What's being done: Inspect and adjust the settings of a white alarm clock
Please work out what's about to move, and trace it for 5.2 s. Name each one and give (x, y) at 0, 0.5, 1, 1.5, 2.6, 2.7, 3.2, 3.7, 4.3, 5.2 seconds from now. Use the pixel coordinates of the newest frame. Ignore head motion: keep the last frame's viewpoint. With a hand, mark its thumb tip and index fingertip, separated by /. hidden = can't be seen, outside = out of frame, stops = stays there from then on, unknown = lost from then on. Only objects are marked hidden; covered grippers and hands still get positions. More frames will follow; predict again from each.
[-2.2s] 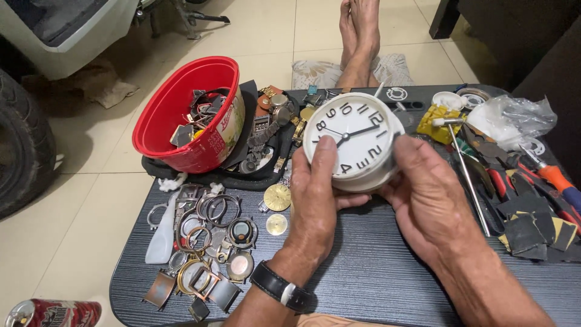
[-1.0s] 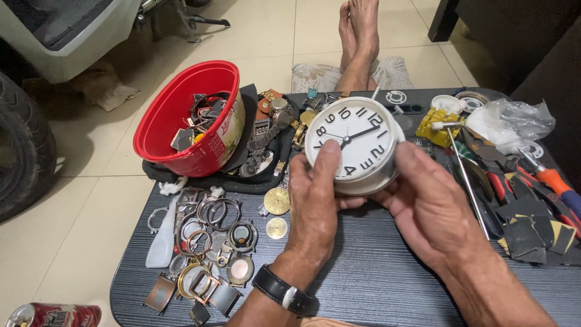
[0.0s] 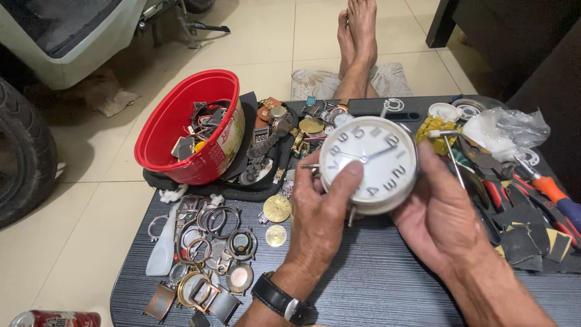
white alarm clock: (369, 164) (364, 167) (368, 166) (365, 159) (371, 162) (377, 165) (387, 175) (382, 167) (382, 161) (371, 158)
small dark sandpaper piece: (417, 163) (412, 177) (414, 174) hidden (419, 181) (426, 167) hidden hidden hidden hidden
left hand: (355, 174)/(327, 147) (340, 165)/(332, 151) (344, 165)/(329, 163) (341, 161)/(329, 157) (351, 165)/(331, 154) (357, 168)/(334, 154) (365, 175)/(347, 159) (367, 173)/(339, 152) (372, 178)/(342, 153) (360, 171)/(330, 149)
right hand: (425, 151)/(390, 140) (416, 161)/(384, 147) (420, 160)/(389, 147) (417, 159)/(390, 146) (427, 155)/(416, 154) (432, 149)/(418, 151) (425, 151)/(405, 141) (445, 148)/(419, 141) (440, 141)/(426, 142) (426, 150)/(411, 143)

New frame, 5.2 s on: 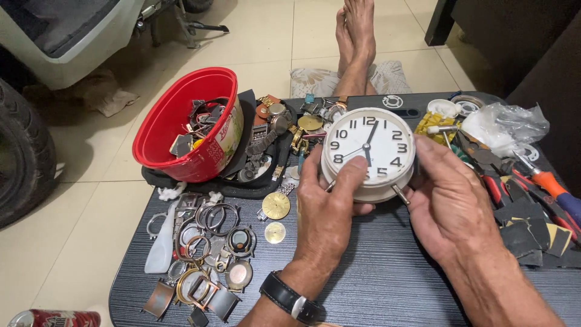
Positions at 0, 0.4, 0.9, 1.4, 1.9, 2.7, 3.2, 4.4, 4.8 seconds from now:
white alarm clock: (369, 153) (362, 150) (355, 147) (362, 150) (374, 157) (370, 157) (366, 152) (362, 154) (355, 152)
small dark sandpaper piece: hidden (404, 165) (399, 146) (400, 146) (406, 155) (416, 168) (414, 152) hidden (396, 180)
left hand: (358, 166)/(327, 144) (337, 156)/(343, 146) (340, 156)/(331, 140) (340, 156)/(337, 149) (355, 165)/(337, 147) (332, 154)/(337, 153) (334, 157)/(333, 139) (343, 164)/(335, 142) (352, 167)/(319, 146)
right hand: (425, 144)/(409, 137) (415, 151)/(409, 134) (396, 162)/(398, 133) (400, 161)/(398, 125) (430, 139)/(409, 127) (424, 161)/(417, 139) (413, 167)/(405, 133) (414, 149)/(402, 128) (405, 164)/(395, 135)

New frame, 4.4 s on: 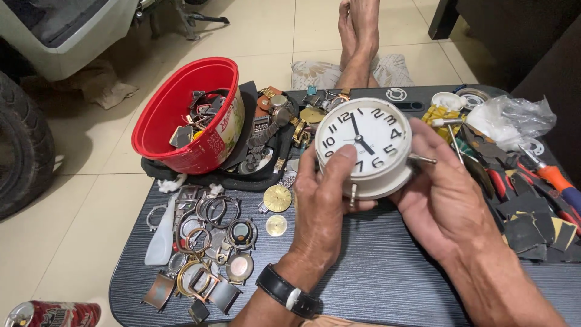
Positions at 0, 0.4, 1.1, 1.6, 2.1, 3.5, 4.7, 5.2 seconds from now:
white alarm clock: (364, 146) (357, 145) (357, 147) (358, 146) (351, 144) (375, 147) (382, 150) (385, 151)
small dark sandpaper piece: hidden (398, 173) (403, 168) (405, 167) hidden (423, 162) hidden hidden
left hand: (345, 156)/(337, 135) (354, 159)/(321, 138) (353, 160)/(320, 137) (360, 162)/(317, 133) (344, 158)/(318, 139) (359, 168)/(330, 142) (357, 163)/(330, 133) (361, 169)/(333, 132)
right hand: (417, 142)/(406, 121) (408, 157)/(398, 128) (413, 161)/(410, 147) (420, 157)/(412, 154) (407, 159)/(402, 159) (429, 148)/(400, 130) (442, 134)/(408, 126) (443, 120)/(402, 122)

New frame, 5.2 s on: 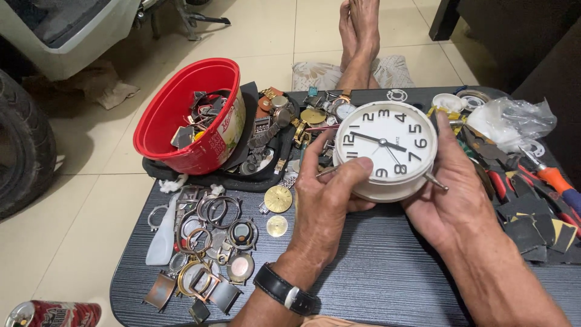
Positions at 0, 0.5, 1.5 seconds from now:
left hand: (361, 167)/(333, 130) (351, 159)/(326, 126) (352, 158)/(332, 128)
right hand: (444, 118)/(403, 120) (440, 138)/(418, 135) (442, 136)/(428, 126)

